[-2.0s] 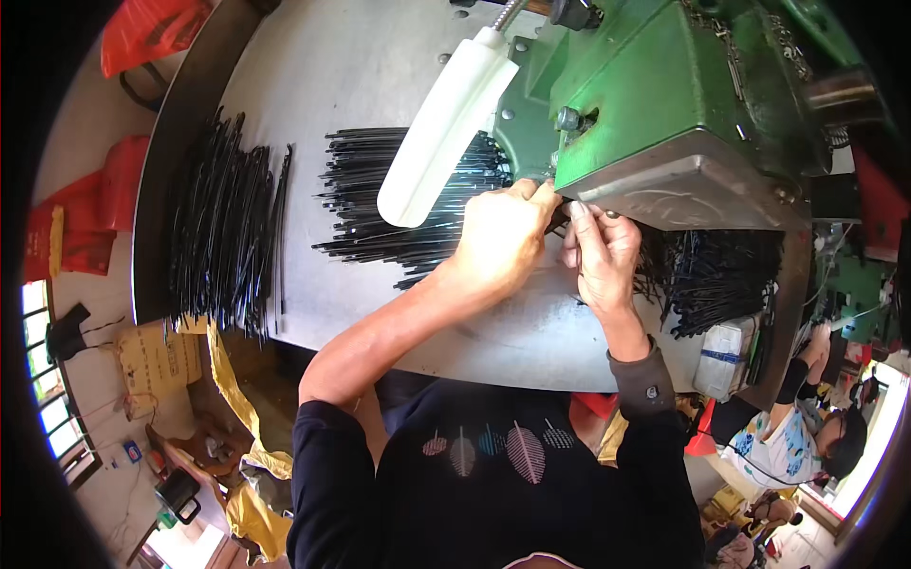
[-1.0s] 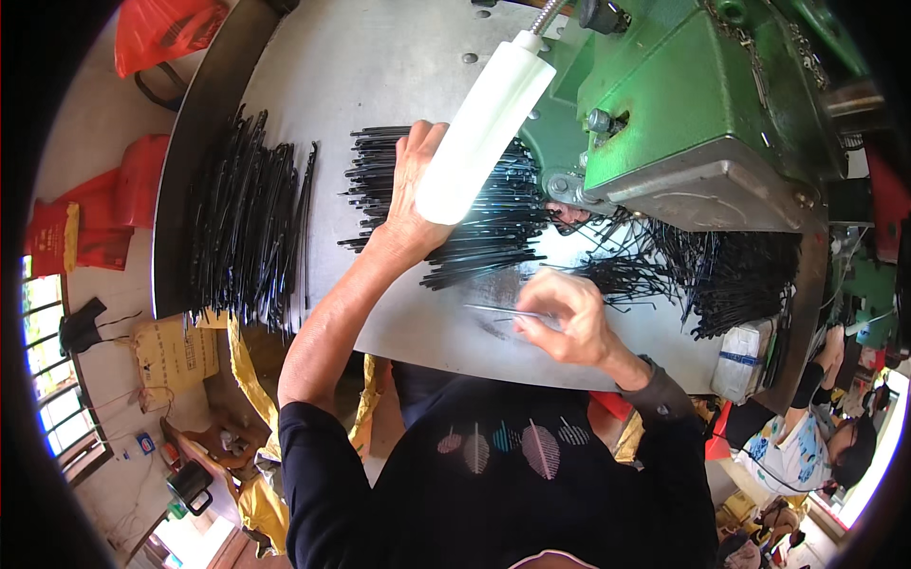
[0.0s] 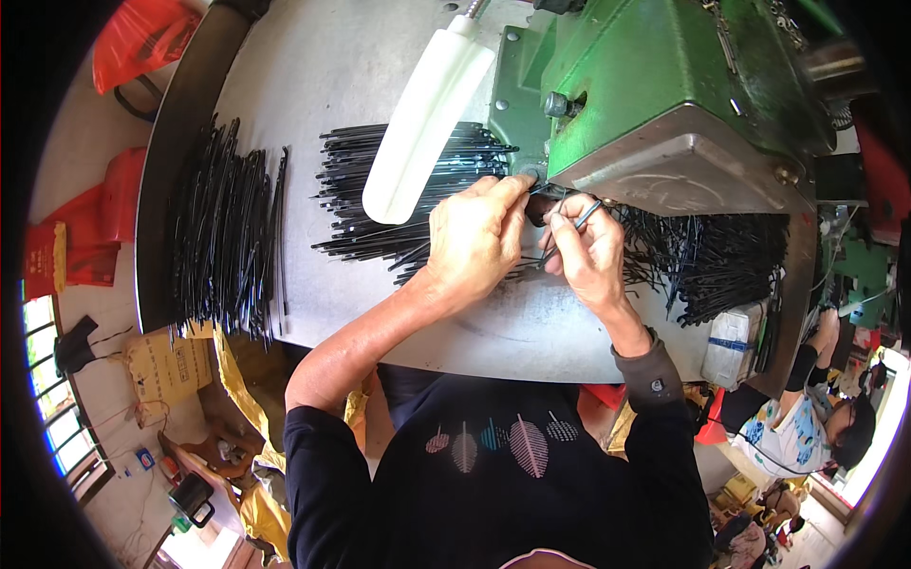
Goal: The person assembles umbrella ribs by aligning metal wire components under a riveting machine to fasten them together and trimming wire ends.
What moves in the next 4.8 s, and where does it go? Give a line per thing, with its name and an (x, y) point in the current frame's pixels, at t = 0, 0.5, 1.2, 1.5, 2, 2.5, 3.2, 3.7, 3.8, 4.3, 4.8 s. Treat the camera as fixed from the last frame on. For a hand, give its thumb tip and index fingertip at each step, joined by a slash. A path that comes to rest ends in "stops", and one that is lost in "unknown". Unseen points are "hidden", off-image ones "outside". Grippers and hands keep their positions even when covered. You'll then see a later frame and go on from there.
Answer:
black umbrella rib: (524, 259) (530, 258) (537, 257) (538, 257) (519, 223) (541, 232) (526, 165) (527, 170) (526, 169) (498, 170) (550, 289)
short black metal strut: (572, 228) (573, 232) (579, 225) (578, 224) (549, 240) hidden hidden hidden hidden hidden hidden
left hand: (517, 203)/(523, 191) (521, 205)/(528, 196) (523, 207)/(534, 199) (523, 208)/(534, 196) (499, 242)/(496, 246) (503, 239)/(503, 222) (503, 153)/(513, 170) (505, 157)/(516, 173) (505, 157)/(515, 172) (487, 152)/(494, 164) (524, 230)/(529, 240)
right hand: (554, 220)/(549, 226) (561, 213)/(550, 219) (567, 205)/(559, 213) (568, 204)/(558, 211) (578, 216)/(558, 225) (610, 223)/(578, 207) (647, 210)/(626, 187) (643, 208)/(622, 192) (641, 208)/(618, 191) (649, 275)/(632, 263) (684, 272)/(688, 259)

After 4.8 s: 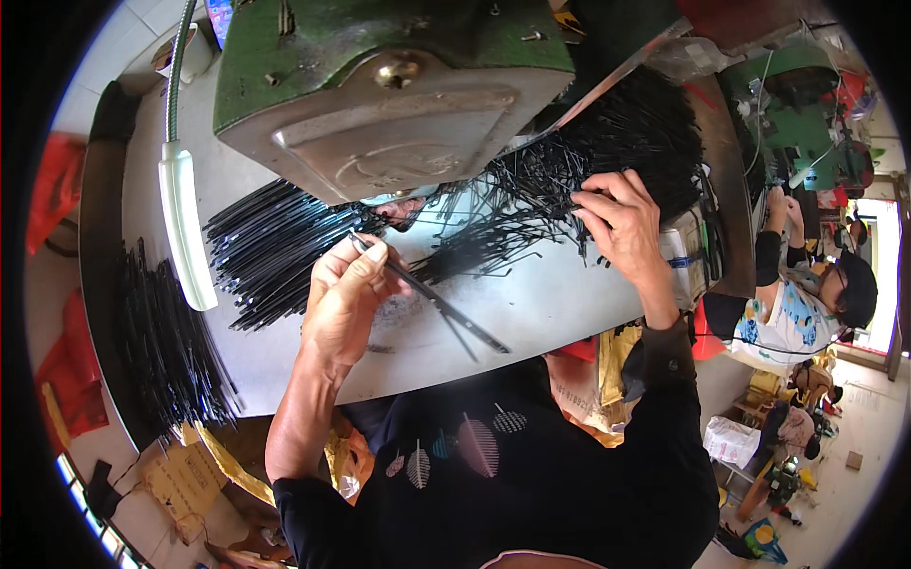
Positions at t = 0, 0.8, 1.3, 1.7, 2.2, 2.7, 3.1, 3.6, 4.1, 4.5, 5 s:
black umbrella rib: (424, 292) (363, 291) (358, 297) (361, 294) (360, 297) (364, 299) (378, 285) (378, 294) (214, 342) (192, 342) (192, 342)
thin black rib wire: (587, 213) (476, 273) (471, 274) (474, 269) (477, 267) (422, 298) (434, 292) (424, 301) hidden hidden hidden
left hand: (374, 247)/(387, 253) (399, 213)/(404, 216) (393, 218)/(392, 188) (407, 201)/(406, 193) (402, 205)/(402, 190) (409, 208)/(401, 190) (407, 194)/(395, 177) (398, 199)/(398, 182) (220, 275)/(213, 264) (347, 318)/(338, 312) (335, 324)/(333, 320)
right hand: (583, 212)/(579, 198) (416, 201)/(415, 210) (414, 200)/(411, 212) (429, 184)/(419, 205) (428, 179)/(427, 209) (408, 261)/(420, 300) (416, 242)/(426, 279) (411, 237)/(408, 279) (467, 304)/(462, 293) (453, 251)/(450, 246) (461, 247)/(451, 235)

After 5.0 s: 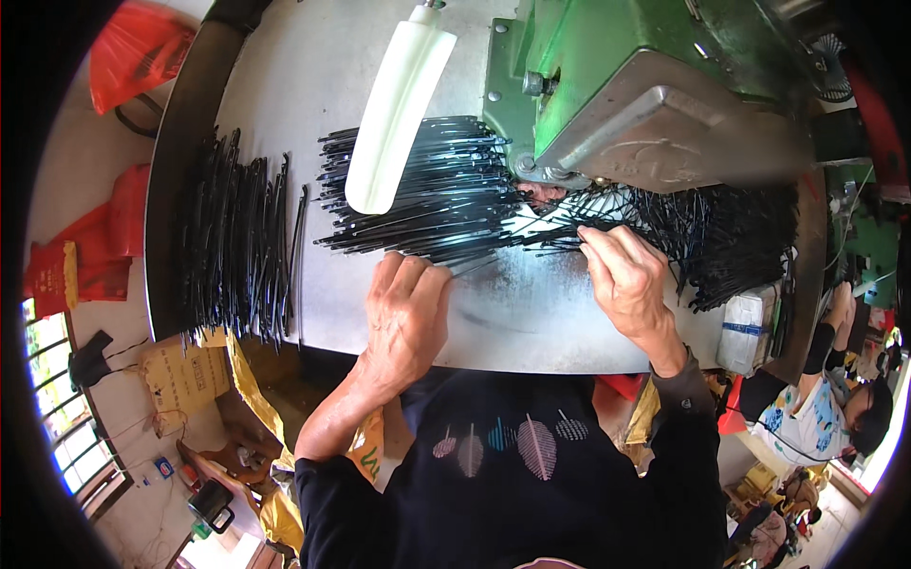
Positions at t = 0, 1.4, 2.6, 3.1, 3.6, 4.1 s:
black umbrella rib: (434, 265) (439, 210) (463, 207) (485, 216) (506, 226) (523, 225)
short black metal strut: (576, 235) (559, 212) (563, 191) (506, 298) (545, 287) (573, 211)
left hand: (443, 279)/(445, 274) (503, 225)/(525, 189) (547, 221)/(552, 192) (460, 138)/(457, 128) (502, 200)/(512, 184) (507, 197)/(516, 178)
right hand: (590, 248)/(588, 233) (557, 221)/(548, 218) (569, 178)/(543, 193) (519, 299)/(507, 277) (542, 303)/(541, 297) (549, 228)/(550, 212)

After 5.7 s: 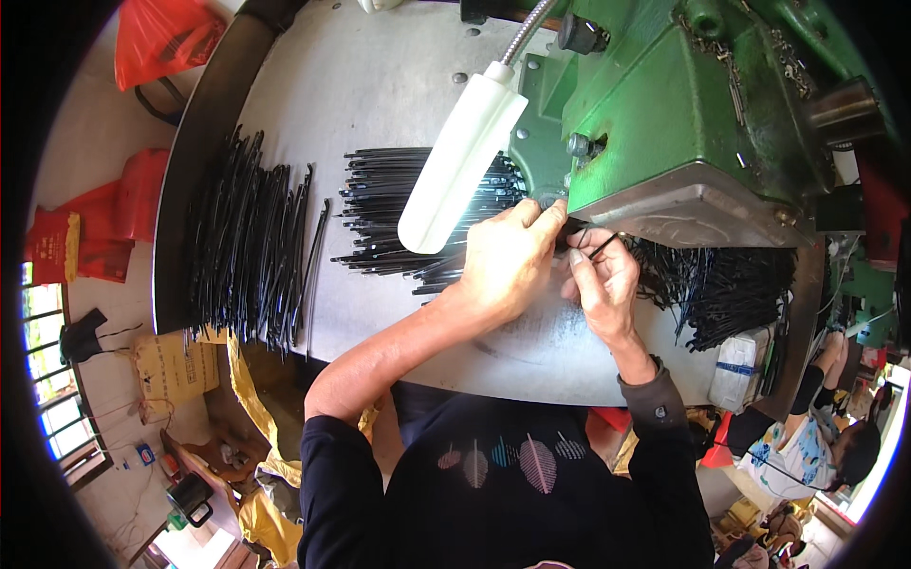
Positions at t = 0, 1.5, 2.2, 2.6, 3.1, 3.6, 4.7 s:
black umbrella rib: (555, 256) (533, 249) (495, 248) (547, 195) (548, 201) (550, 199) (532, 250)
short black metal strut: (601, 248) (570, 267) hidden hidden hidden hidden hidden
left hand: (543, 238)/(556, 219) (519, 263)/(518, 268) (467, 226)/(479, 236) (532, 180)/(547, 186) (531, 188)/(547, 195) (534, 183)/(549, 192) (492, 222)/(500, 223)
right hand: (576, 255)/(573, 242) (589, 252)/(568, 255) (627, 244)/(607, 234) (646, 230)/(632, 210) (648, 233)/(631, 211) (647, 235)/(629, 213) (658, 343)/(651, 330)

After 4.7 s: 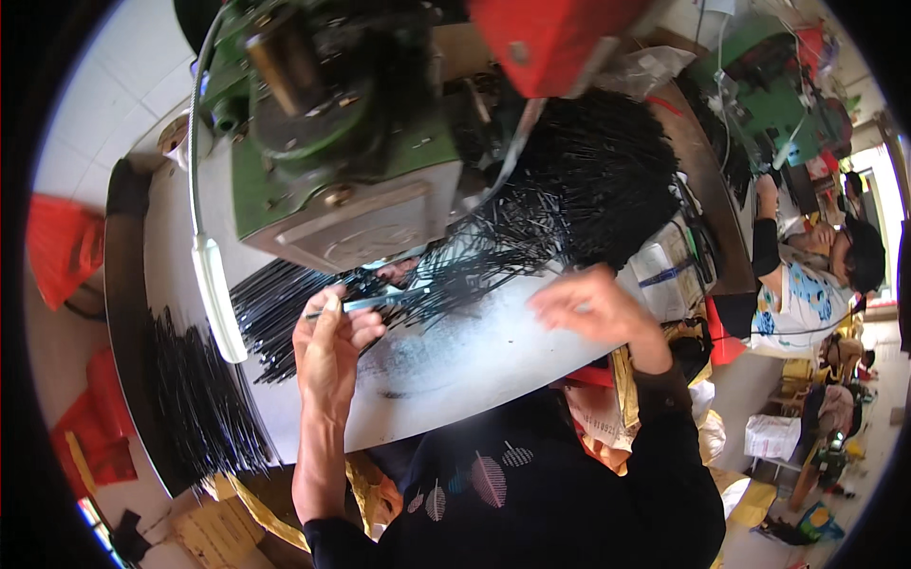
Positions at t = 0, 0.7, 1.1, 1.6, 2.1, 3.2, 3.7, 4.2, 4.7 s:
black umbrella rib: (382, 299) (438, 361) (384, 372) (380, 342) (386, 345) (393, 342) (399, 344) (403, 333) (402, 332)
thin black rib wire: hidden (551, 243) (475, 270) (463, 327) (459, 330) (459, 326) (429, 346) (434, 340) (434, 337)
left hand: (334, 297)/(346, 292) (388, 331)/(395, 339) (361, 308)/(363, 316) (392, 277)/(397, 285) (394, 274)/(391, 252) (404, 264)/(403, 249) (408, 264)/(400, 249) (402, 250)/(394, 236) (401, 251)/(395, 239)
right hand: (548, 310)/(535, 302) (496, 277)/(495, 271) (401, 301)/(390, 290) (410, 270)/(411, 268) (409, 259)/(409, 261) (420, 250)/(415, 248) (413, 311)/(416, 338) (413, 285)/(418, 318) (413, 287)/(418, 314)

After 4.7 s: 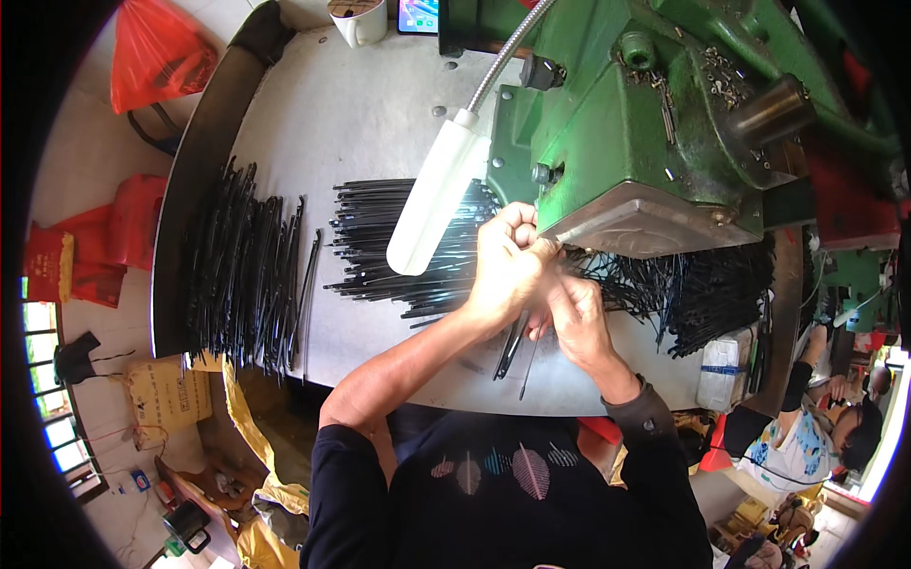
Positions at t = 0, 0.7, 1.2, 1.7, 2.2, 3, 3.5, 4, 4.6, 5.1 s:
black umbrella rib: (521, 313) (525, 321) (326, 301) (311, 294) hidden hidden hidden hidden hidden hidden
black umbrella rib: hidden hidden hidden (447, 318) (459, 325) (456, 262) (466, 263) stops
short black metal strut: hidden hidden hidden (548, 297) (562, 293) (541, 271) (549, 267) (562, 255) stops
left hand: (553, 239)/(553, 225) (556, 238)/(551, 236) (354, 229)/(349, 214) (438, 322)/(436, 313) (466, 329)/(474, 320) (504, 266)/(518, 249) (510, 271)/(531, 248) (536, 257)/(542, 246) (531, 258)/(537, 243) (530, 259)/(535, 242)
right hand: (546, 276)/(532, 302) (537, 315)/(514, 340) (544, 309)/(545, 293) (560, 305)/(561, 295) (568, 297)/(568, 285) (540, 291)/(542, 275) (549, 278)/(544, 271) (555, 261)/(550, 258) stops

